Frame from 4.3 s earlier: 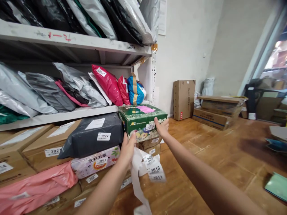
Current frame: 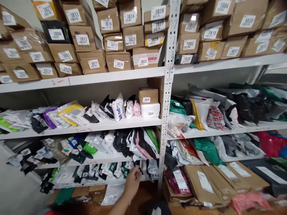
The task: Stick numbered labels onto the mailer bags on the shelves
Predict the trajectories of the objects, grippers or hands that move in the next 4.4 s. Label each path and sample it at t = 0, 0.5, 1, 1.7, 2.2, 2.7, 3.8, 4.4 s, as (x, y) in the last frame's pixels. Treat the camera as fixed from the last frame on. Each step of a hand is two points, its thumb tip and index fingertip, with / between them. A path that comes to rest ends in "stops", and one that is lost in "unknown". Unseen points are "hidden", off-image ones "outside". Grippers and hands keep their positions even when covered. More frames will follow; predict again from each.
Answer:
strip of numbered labels: hidden hidden (140, 171) (137, 158) (141, 156) (146, 159) (139, 154) (138, 158)
long pink mailer bag: (142, 148) (142, 148) (145, 145) (140, 147) (141, 147) (141, 147) (140, 141) (143, 152)
left hand: (139, 172)/(141, 167) (145, 146)/(144, 146) (143, 144)/(148, 139) (139, 144)/(145, 138) (140, 145)/(141, 142) (140, 146)/(142, 142) (143, 143)/(143, 143) (141, 143)/(141, 139)

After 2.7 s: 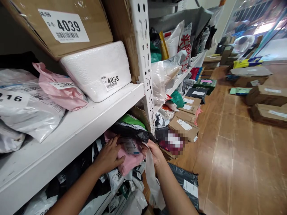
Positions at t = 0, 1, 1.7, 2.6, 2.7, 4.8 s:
strip of numbered labels: (152, 173) (133, 173) (137, 183) (127, 177) (127, 178) hidden
long pink mailer bag: (128, 157) (118, 153) (134, 163) (114, 158) stops
large black mailer bag: (132, 133) (132, 133) (132, 133) hidden hidden (132, 150)
left hand: (124, 157)/(123, 146) (126, 148)/(126, 148) (123, 149)/(119, 143) unknown
right hand: (143, 143)/(145, 142) (127, 152)/(135, 159) (135, 176)/(136, 178) (123, 159)/(128, 160) (125, 161)/(131, 163) unknown

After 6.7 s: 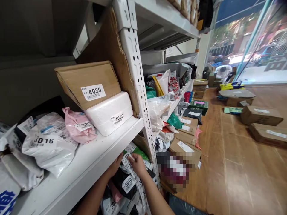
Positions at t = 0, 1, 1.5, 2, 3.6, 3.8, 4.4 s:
strip of numbered labels: (136, 177) (135, 178) (136, 179) (135, 176) (133, 176) (135, 177) outside
right hand: (126, 155)/(126, 160) (126, 158)/(124, 149) (126, 158)/(124, 150) (127, 155)/(125, 160) (127, 155)/(132, 164) (128, 160)/(136, 166) outside

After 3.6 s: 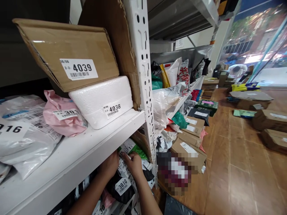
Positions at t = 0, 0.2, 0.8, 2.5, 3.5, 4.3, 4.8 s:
strip of numbered labels: (129, 176) (131, 177) outside hidden outside outside outside
small black mailer bag: hidden hidden hidden hidden outside (129, 213) outside
left hand: (116, 153)/(117, 150) (114, 154)/(116, 154) (132, 158)/(132, 145) outside (126, 204)/(121, 195) (120, 192)/(120, 189) (129, 192)/(126, 188)
right hand: (123, 153)/(129, 163) (125, 158)/(133, 165) outside unknown

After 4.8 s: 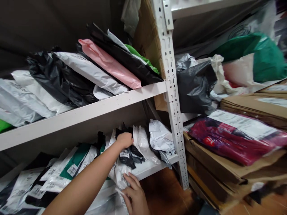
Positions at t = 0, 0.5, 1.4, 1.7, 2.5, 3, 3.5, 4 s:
strip of numbered labels: (123, 185) (137, 203) (133, 195) (135, 191) (136, 176) (138, 181) (144, 179) (137, 177)
left hand: (133, 138)/(131, 135) (136, 143)/(142, 138) (132, 151)/(132, 144) (132, 151)/(137, 140) (136, 144)/(138, 148) (137, 146)/(139, 146) (135, 144)/(137, 142) (139, 145)/(137, 140)
right hand: (126, 195)/(121, 196) (130, 190)/(131, 191) (127, 180)/(126, 178) (131, 172)/(133, 173) (137, 151)/(136, 152) unknown

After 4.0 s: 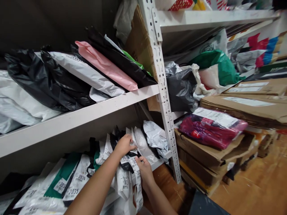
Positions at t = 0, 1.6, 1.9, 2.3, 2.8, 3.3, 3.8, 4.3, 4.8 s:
strip of numbered labels: (137, 179) (133, 168) (136, 163) (138, 167) (135, 170) (137, 173) (137, 171) (137, 173) (136, 167)
left hand: (135, 146)/(133, 142) (132, 141)/(133, 141) (132, 141)/(132, 140) (132, 142)/(132, 134) (131, 147)/(133, 149) (133, 151)/(131, 153) (132, 148)/(134, 152) (130, 146)/(134, 150) (134, 146)/(134, 148)
right hand: (136, 155)/(138, 161) (132, 147)/(132, 152) unknown

